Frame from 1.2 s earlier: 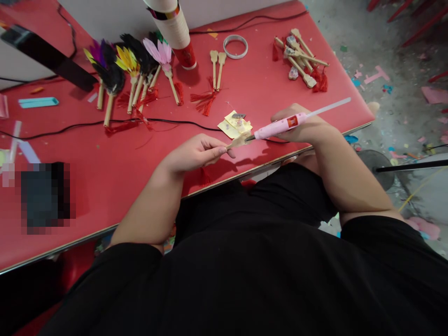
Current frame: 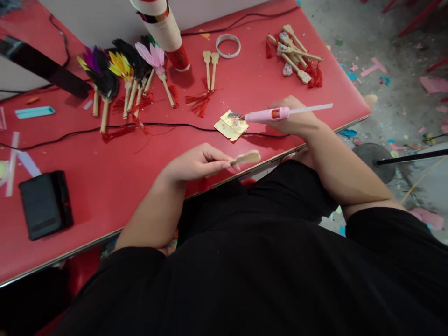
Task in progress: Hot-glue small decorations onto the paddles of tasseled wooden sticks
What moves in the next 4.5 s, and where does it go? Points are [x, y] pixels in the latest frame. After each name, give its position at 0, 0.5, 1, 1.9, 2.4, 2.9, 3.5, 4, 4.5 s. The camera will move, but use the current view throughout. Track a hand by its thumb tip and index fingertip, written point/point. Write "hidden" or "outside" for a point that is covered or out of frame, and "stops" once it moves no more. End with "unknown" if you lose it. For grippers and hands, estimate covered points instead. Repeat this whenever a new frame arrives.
pink hot glue gun: [267, 116] [259, 114] [219, 124] [230, 129] [230, 130] [228, 128] [227, 128] [228, 128] [231, 130]
wooden paddle stick with red tassel: [237, 161] [211, 119] [203, 122] [209, 121] [210, 123] [208, 122] [208, 123] [210, 123] [212, 123]
small metal blade: [234, 116] [234, 116] [234, 116] [237, 116] [238, 114] [239, 113] [239, 116] [241, 118] [240, 108]
left hand: [234, 165]/[235, 169] [221, 123]/[213, 141] [227, 127]/[209, 138] [233, 136]/[210, 141] [234, 137]/[211, 141] [233, 135]/[209, 141] [233, 133]/[210, 140] [233, 135]/[211, 140] [236, 136]/[213, 141]
right hand: [261, 123]/[268, 124] [256, 127]/[261, 117] [238, 138]/[231, 123] [238, 122]/[241, 118] [240, 119]/[242, 117] [242, 118]/[246, 114] [244, 121]/[245, 118] [241, 119]/[243, 121] [234, 110]/[241, 109]

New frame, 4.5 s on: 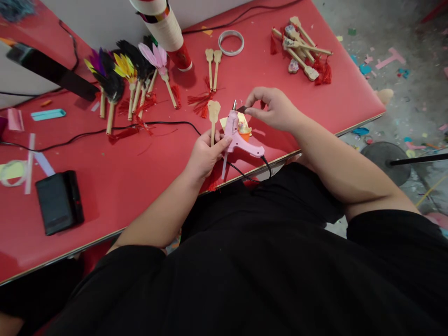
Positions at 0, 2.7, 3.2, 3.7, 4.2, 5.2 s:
pink hot glue gun: [232, 132] [229, 121] [228, 118] [227, 119] [222, 118] [246, 84]
wooden paddle stick with red tassel: [214, 125] [205, 117] [205, 117] [204, 117] [200, 117] [207, 107]
small metal blade: [242, 109] [245, 121] stops
left hand: [237, 138]/[215, 142] [227, 124]/[212, 126] [226, 126]/[210, 125] [228, 125]/[210, 126] [225, 123]/[208, 127] [201, 103]/[218, 125]

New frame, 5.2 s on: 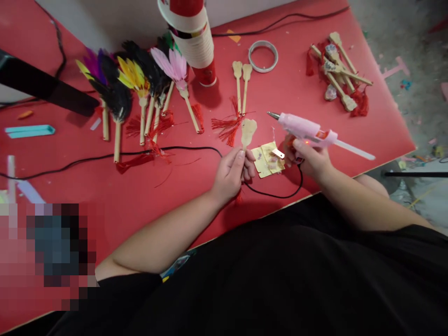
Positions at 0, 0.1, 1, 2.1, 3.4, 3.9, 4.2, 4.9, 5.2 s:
pink hot glue gun: [297, 128] [303, 124] [312, 128] [287, 140] [290, 136] [293, 141] stops
left hand: [245, 148]/[251, 162] [245, 148]/[250, 161] [247, 144]/[246, 156] [246, 145]/[242, 164] [244, 147]/[240, 166] [245, 147]/[242, 164] [243, 148]/[236, 169] [247, 152]/[231, 172] [248, 157]/[232, 176]

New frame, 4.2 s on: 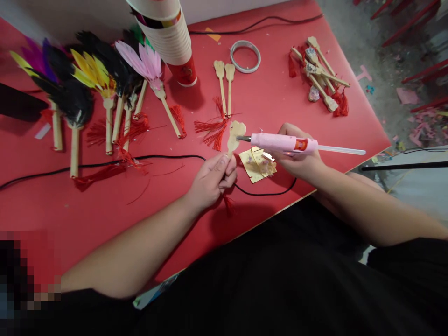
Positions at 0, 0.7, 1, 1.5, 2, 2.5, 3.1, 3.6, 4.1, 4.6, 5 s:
pink hot glue gun: [283, 143] [285, 145] [287, 143] [295, 141] [290, 153] [285, 153] [298, 148] [288, 154] [288, 150] [287, 145] [294, 137]
wooden paddle stick with red tassel: [232, 149] [237, 150] [240, 149] [240, 152] [238, 150] [236, 149] [238, 151] [237, 151] [240, 154] stops
left hand: [232, 152]/[225, 175] [236, 156]/[221, 179] [238, 161]/[222, 184] [237, 157]/[220, 180] [236, 156]/[217, 177] [236, 153]/[221, 175] [238, 154]/[224, 178] [238, 154]/[225, 179] [241, 159]/[239, 177] [245, 163]/[240, 181] [244, 161]/[241, 179]
right hand: [259, 151]/[283, 148] [260, 150]/[283, 149] [260, 147]/[285, 146] [264, 154]/[289, 148] [267, 156]/[289, 152] [278, 152]/[291, 151] [272, 148]/[297, 149] [268, 156]/[289, 155] [262, 155]/[287, 153] [261, 150]/[286, 148] [266, 148]/[288, 142]

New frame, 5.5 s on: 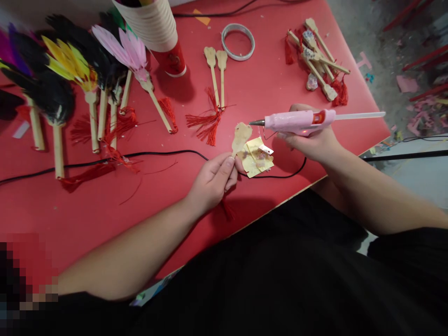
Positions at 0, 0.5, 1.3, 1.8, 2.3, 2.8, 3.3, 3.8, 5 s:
pink hot glue gun: [298, 120] [290, 136] [298, 130] [300, 140] [300, 146] [300, 148] [301, 149] [303, 150] [315, 141]
wooden paddle stick with red tassel: [237, 148] [235, 148] [239, 151] [242, 158] [240, 166] [243, 172] [243, 171] [244, 172] [241, 160]
left hand: [240, 154]/[241, 172] [240, 154]/[235, 174] [243, 156]/[233, 177] [241, 165]/[220, 185] [240, 175]/[220, 190] [243, 182]/[221, 195] [242, 181]/[226, 194] [241, 185]/[226, 194] [242, 173]/[230, 184]
right hand: [267, 138]/[289, 132] [260, 148]/[287, 140] [271, 141]/[297, 134] [271, 155]/[296, 141] [276, 157]/[295, 145] unknown

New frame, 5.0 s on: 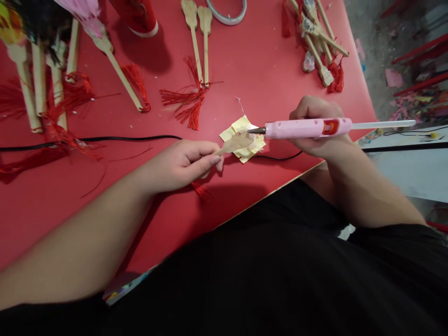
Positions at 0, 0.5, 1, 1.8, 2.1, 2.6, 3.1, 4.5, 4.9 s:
pink hot glue gun: [307, 129] [294, 138] [287, 137] [294, 139] [293, 139] [284, 140] [275, 141] [281, 120] [280, 122]
wooden paddle stick with red tassel: [227, 147] [228, 149] [228, 147] [236, 163] [234, 158] [231, 152] [229, 148] [222, 139] [222, 140]
left hand: [227, 162]/[214, 175] [229, 161]/[227, 170] [229, 157]/[221, 174] [229, 173]/[221, 181] [225, 169]/[220, 175] [222, 165]/[220, 173] [222, 163]/[222, 172] [219, 151]/[219, 166] [220, 150]/[221, 167]
right hand: [275, 136]/[301, 126] [270, 138]/[290, 134] [269, 137]/[281, 134] [270, 141]/[286, 137] [272, 140]/[287, 135] [273, 136]/[282, 135] [261, 129]/[281, 134] [256, 139]/[270, 140] [252, 142]/[272, 139]

